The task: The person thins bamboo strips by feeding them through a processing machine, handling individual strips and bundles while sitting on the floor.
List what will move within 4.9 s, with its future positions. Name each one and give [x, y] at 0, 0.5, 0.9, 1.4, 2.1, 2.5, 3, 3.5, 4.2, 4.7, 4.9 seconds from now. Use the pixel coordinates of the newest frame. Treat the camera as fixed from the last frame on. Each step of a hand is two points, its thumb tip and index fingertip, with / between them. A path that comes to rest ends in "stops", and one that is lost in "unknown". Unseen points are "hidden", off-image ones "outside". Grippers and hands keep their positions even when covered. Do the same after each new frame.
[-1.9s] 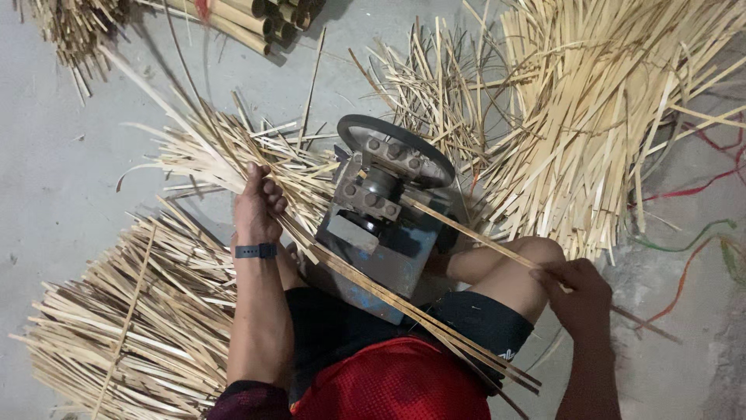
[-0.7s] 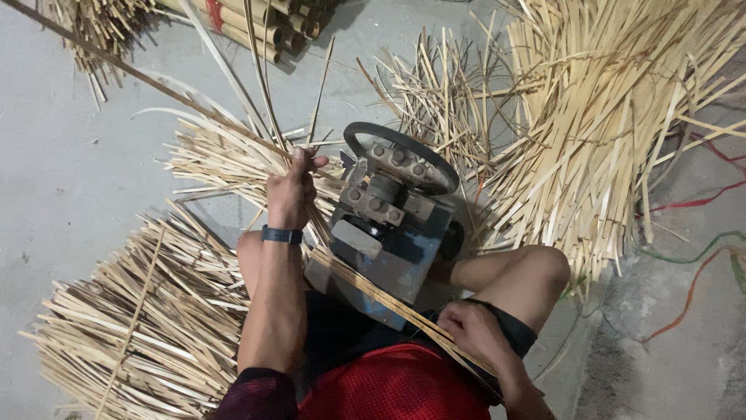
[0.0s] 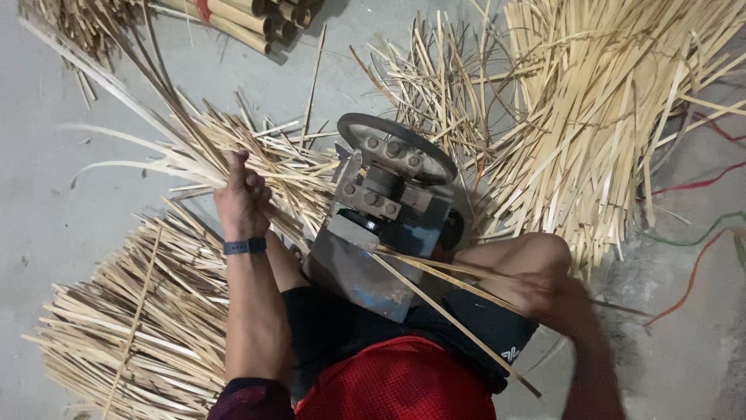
bunch of thin pale bamboo strips: [186, 146] [247, 155] [272, 156] [243, 155] [262, 136] [234, 147] [265, 142] [220, 90] [613, 238] [623, 120] [594, 79]
single bamboo strip: [507, 280] [502, 259] hidden hidden hidden hidden hidden hidden hidden hidden hidden
single bamboo strip: [449, 280] [449, 280] [460, 286] [558, 276] hidden hidden hidden hidden hidden hidden hidden
single bamboo strip: [457, 324] [457, 324] [457, 324] [457, 324] [443, 312] [543, 274] [449, 236] hidden hidden hidden hidden
left hand: [230, 153]/[249, 155] [286, 160]/[293, 164] [300, 157]/[309, 163] [263, 162]/[279, 164] [298, 157]/[309, 165] [276, 161]/[286, 166] [307, 162]/[321, 171] [274, 114]/[290, 128] [550, 311]/[559, 242] [459, 327]/[456, 288] [349, 296]/[350, 291]
right hand: [521, 291]/[521, 285] [510, 268]/[514, 261] [466, 291]/[470, 284] [578, 287]/[583, 283] [441, 310]/[443, 305] [565, 288]/[569, 285] [487, 254]/[489, 249] [461, 284]/[462, 277] [566, 260]/[560, 238] [583, 151]/[584, 141] [583, 97]/[590, 96]

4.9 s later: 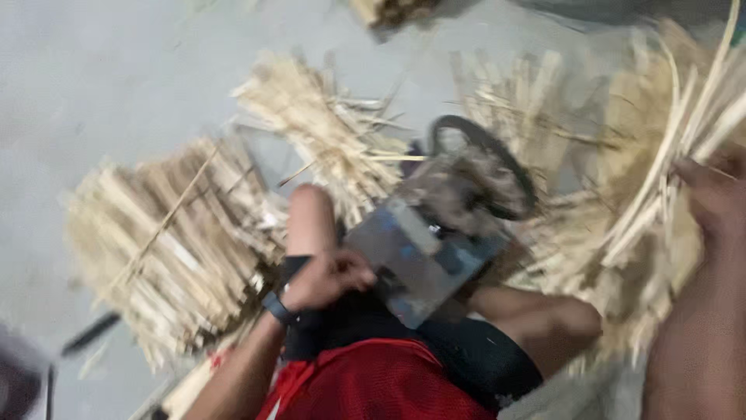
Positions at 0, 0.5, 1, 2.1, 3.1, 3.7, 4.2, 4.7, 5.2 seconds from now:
thick bundle of bamboo strips: hidden [236, 234] [236, 234] [232, 221] [233, 205] [172, 213] [430, 350] [463, 355] [460, 357]
left hand: [368, 278]/[369, 274] [201, 275]/[176, 277] [260, 250]/[202, 269] [281, 258]/[278, 261] [187, 239]/[136, 233] [128, 245]/[155, 195] [415, 316]/[432, 306] [419, 303]/[430, 297] [373, 318]/[368, 322]
right hand: [659, 165]/[665, 167] [544, 174]/[553, 171] [345, 250]/[346, 240] [266, 256]/[280, 239] [239, 258]/[243, 241] [256, 317]/[271, 232] [469, 411]/[487, 362] [482, 344]/[483, 335] [520, 352]/[522, 341]

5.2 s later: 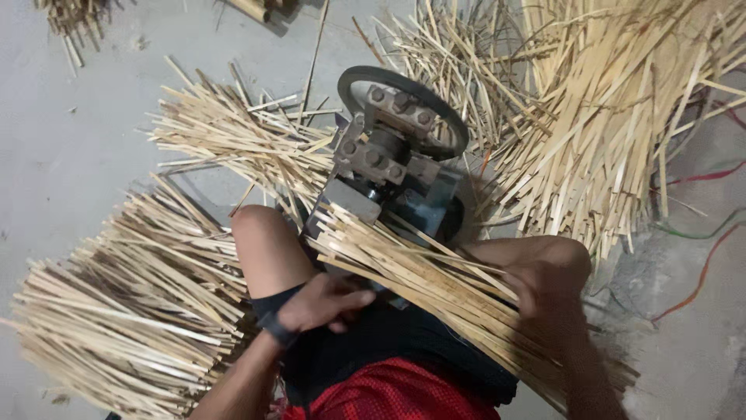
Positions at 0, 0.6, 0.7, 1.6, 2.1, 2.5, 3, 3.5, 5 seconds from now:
thick bundle of bamboo strips: [460, 297] [428, 286] stops
bunch of thin pale bamboo strips: hidden hidden hidden [217, 78] [216, 89] [189, 98] [206, 81] [220, 93] [235, 96]
single bamboo strip: hidden [461, 213] [413, 194] hidden hidden hidden hidden hidden hidden
single bamboo strip: hidden hidden hidden [511, 237] [221, 92] hidden hidden hidden hidden
single bamboo strip: hidden hidden hidden hidden hidden [536, 278] [555, 265] hidden hidden
left hand: [367, 291]/[366, 298] [289, 122]/[292, 116] [298, 121]/[307, 118] [253, 111]/[273, 119] [282, 119]/[294, 120] [214, 115]/[237, 123] [246, 109]/[276, 129] [272, 116]/[289, 123] [305, 130]/[311, 132]
right hand: [518, 277]/[517, 267] [499, 246]/[518, 259] [486, 234]/[486, 231] [502, 246]/[500, 242] [467, 259]/[470, 252] [538, 279]/[540, 269] [567, 270]/[574, 266] [460, 274]/[461, 270] [487, 224]/[492, 223]

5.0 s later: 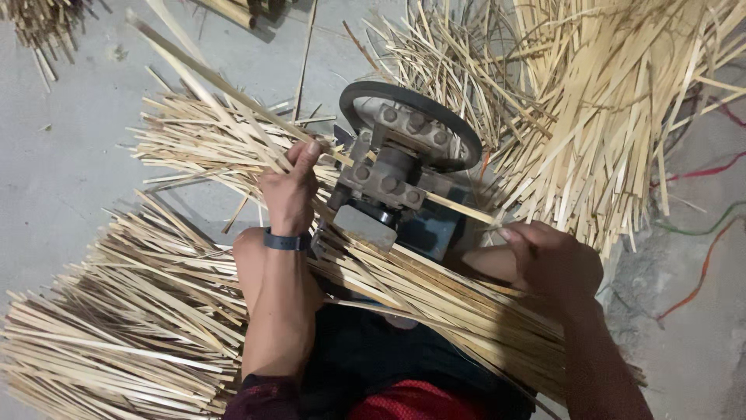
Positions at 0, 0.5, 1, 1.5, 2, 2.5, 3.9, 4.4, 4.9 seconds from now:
bunch of thin pale bamboo strips: [239, 117] [209, 115] [204, 98] [267, 146] [217, 119] [227, 121] [231, 105] [201, 93] [244, 108]
left hand: [314, 148]/[319, 149] [258, 128]/[258, 126] [293, 162]/[308, 167] [307, 174]/[320, 166] [244, 144]/[260, 150] [254, 142]/[266, 149] [295, 129]/[310, 130] [232, 132]/[269, 132] [301, 135]/[313, 142]
right hand: [505, 236]/[508, 233] [481, 291]/[485, 292] [500, 269]/[508, 245] [548, 221]/[549, 223] [460, 217]/[459, 222] [467, 280]/[465, 275] [475, 269]/[473, 256] [504, 247]/[501, 242] [488, 257]/[483, 247]

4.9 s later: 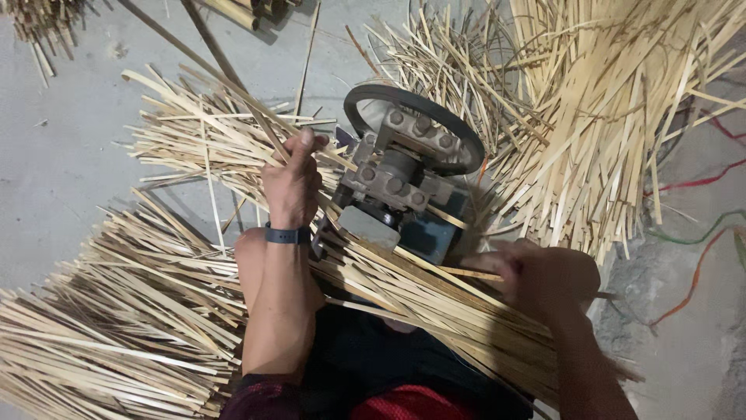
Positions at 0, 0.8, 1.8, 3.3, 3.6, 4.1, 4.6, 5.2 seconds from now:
bunch of thin pale bamboo strips: [251, 105] [219, 112] [243, 133] [337, 86] [375, 145] [217, 173] [215, 172] [207, 112]
single bamboo strip: hidden hidden hidden hidden hidden [478, 269] [522, 272] [586, 269]
left hand: [307, 133]/[318, 140] [232, 131]/[254, 140] [250, 131]/[258, 134] [392, 124]/[427, 117] [385, 171]/[413, 176] [200, 145]/[217, 163] [210, 151]/[222, 165] [262, 130]/[274, 137]
right hand: [489, 260]/[485, 250] [573, 271]/[574, 262] [486, 286]/[487, 283] [727, 159]/[725, 151] [491, 176]/[494, 160] [474, 268]/[466, 261] [483, 270]/[480, 258] [498, 234]/[497, 231]

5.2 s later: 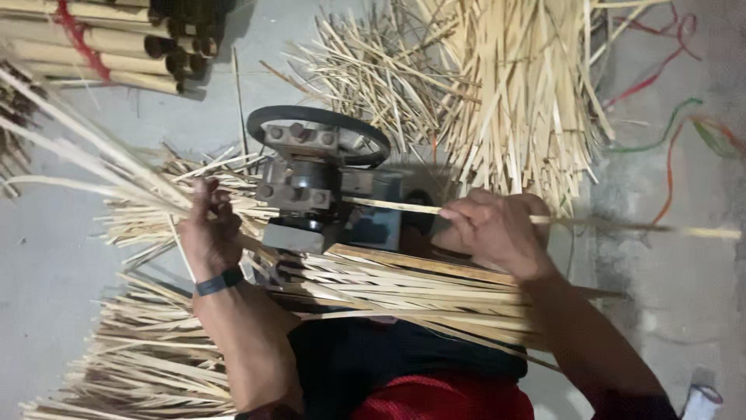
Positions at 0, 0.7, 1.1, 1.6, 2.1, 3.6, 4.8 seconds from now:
bunch of thin pale bamboo strips: [140, 181] [145, 181] [151, 159] [251, 191] [274, 190] [102, 207] [144, 190]
single bamboo strip: [536, 219] [86, 164] hidden hidden hidden hidden hidden
left hand: [198, 181]/[214, 184] [205, 170]/[219, 175] [243, 189]/[251, 192] [348, 259]/[339, 243] [359, 261]/[352, 259] [169, 206]/[191, 210] [209, 193]/[225, 194]
right hand: [447, 211]/[447, 209] [429, 252]/[433, 245] [408, 208]/[407, 167] [366, 169]/[360, 160] [379, 214]/[377, 221] [414, 210]/[417, 208] [478, 213]/[469, 212]

